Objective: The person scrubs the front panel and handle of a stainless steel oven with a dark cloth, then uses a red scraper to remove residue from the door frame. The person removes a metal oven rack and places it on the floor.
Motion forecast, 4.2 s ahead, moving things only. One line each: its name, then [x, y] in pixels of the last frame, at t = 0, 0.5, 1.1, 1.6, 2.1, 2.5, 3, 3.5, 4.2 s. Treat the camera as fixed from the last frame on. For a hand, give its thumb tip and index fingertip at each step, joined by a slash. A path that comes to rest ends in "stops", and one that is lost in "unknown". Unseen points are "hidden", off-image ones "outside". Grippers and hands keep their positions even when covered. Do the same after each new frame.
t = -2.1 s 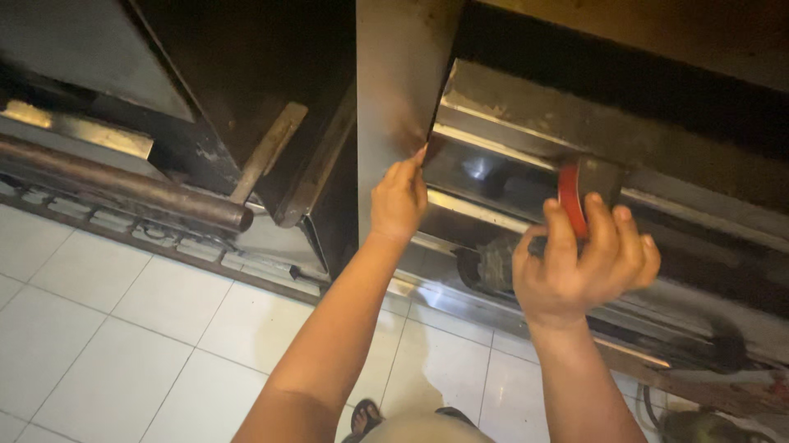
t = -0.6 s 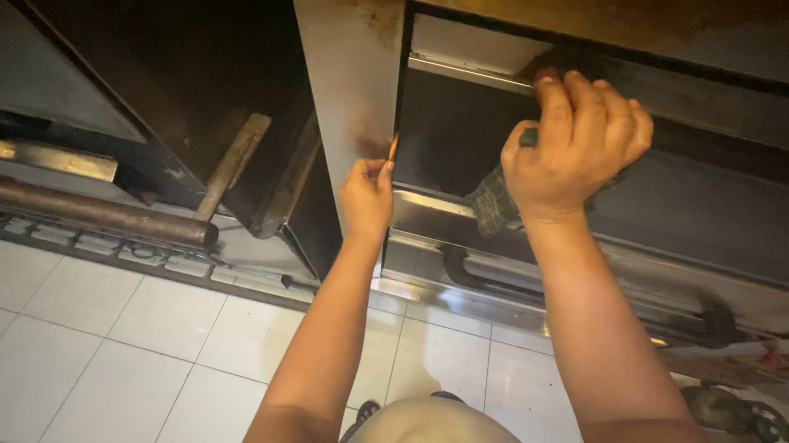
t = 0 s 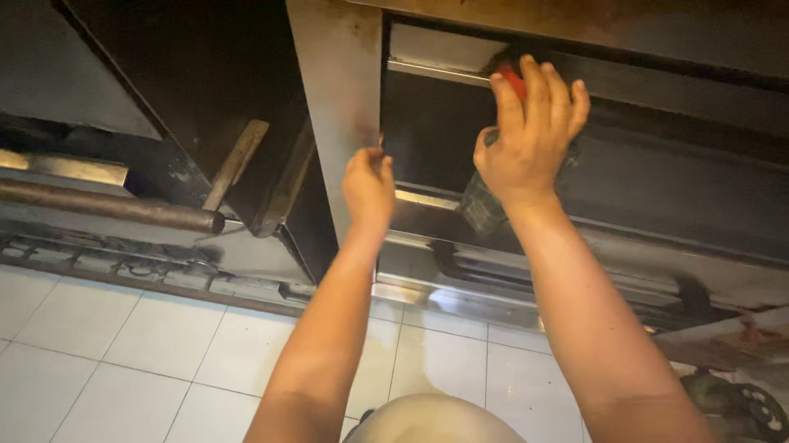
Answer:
oven door with red-tipped handle: [604, 166] [579, 169] [580, 171] [582, 160] [590, 165] stops
dark cloth: [485, 207] [539, 238] [610, 234] [585, 217] [578, 228] [502, 304] [504, 312] [563, 308] [593, 381]
oven door with black handle: [536, 285] [536, 285] [536, 285] [536, 285] [536, 285] [536, 285] [536, 285] [543, 281] [589, 339]
small orange-brown strip: [380, 143] [380, 154] [381, 145] [385, 145] [400, 155] [400, 155] [400, 155] [400, 155] hidden
left hand: [392, 159]/[383, 150] [519, 176]/[536, 123] [376, 155]/[370, 154] [382, 155]/[375, 161] [506, 156]/[510, 125] [531, 189]/[557, 131] [467, 280]/[462, 228] [523, 329]/[519, 290] [549, 338]/[539, 304]
right hand: [504, 125]/[501, 79] [573, 164]/[644, 106] [652, 171]/[674, 136] [665, 170]/[702, 128] [633, 190]/[716, 139] [530, 280]/[522, 276] [515, 305]/[517, 299] [556, 306]/[566, 275] [583, 390]/[577, 352]

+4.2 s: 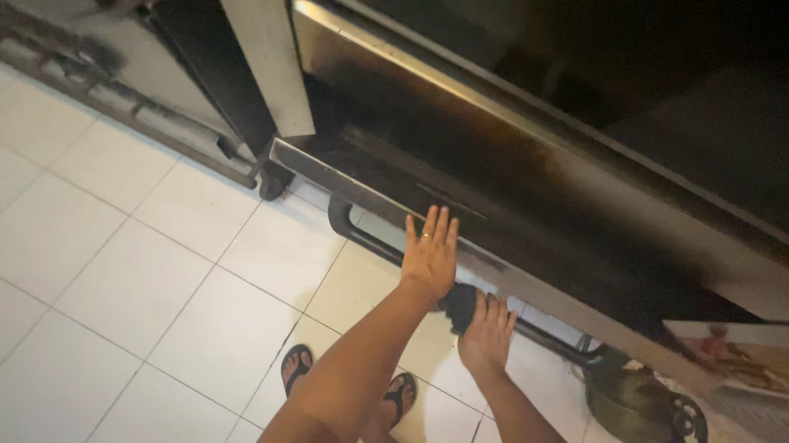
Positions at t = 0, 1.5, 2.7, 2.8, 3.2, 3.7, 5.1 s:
dark cloth: [460, 306] [487, 266] [461, 285] stops
oven door with black handle: [481, 265] [465, 259] stops
metal oven rack: hidden hidden [533, 194] [534, 198] [530, 207] [525, 210] outside
left hand: [448, 257]/[453, 218] [482, 276]/[468, 259] [513, 224]/[506, 202] [508, 222]/[502, 198] [495, 221]/[483, 215] [504, 218]/[482, 216] outside
right hand: [472, 330]/[483, 291] [516, 248]/[520, 244] [540, 245]/[538, 239] [537, 248]/[537, 241] [540, 239]/[553, 232] [542, 234]/[543, 248] outside

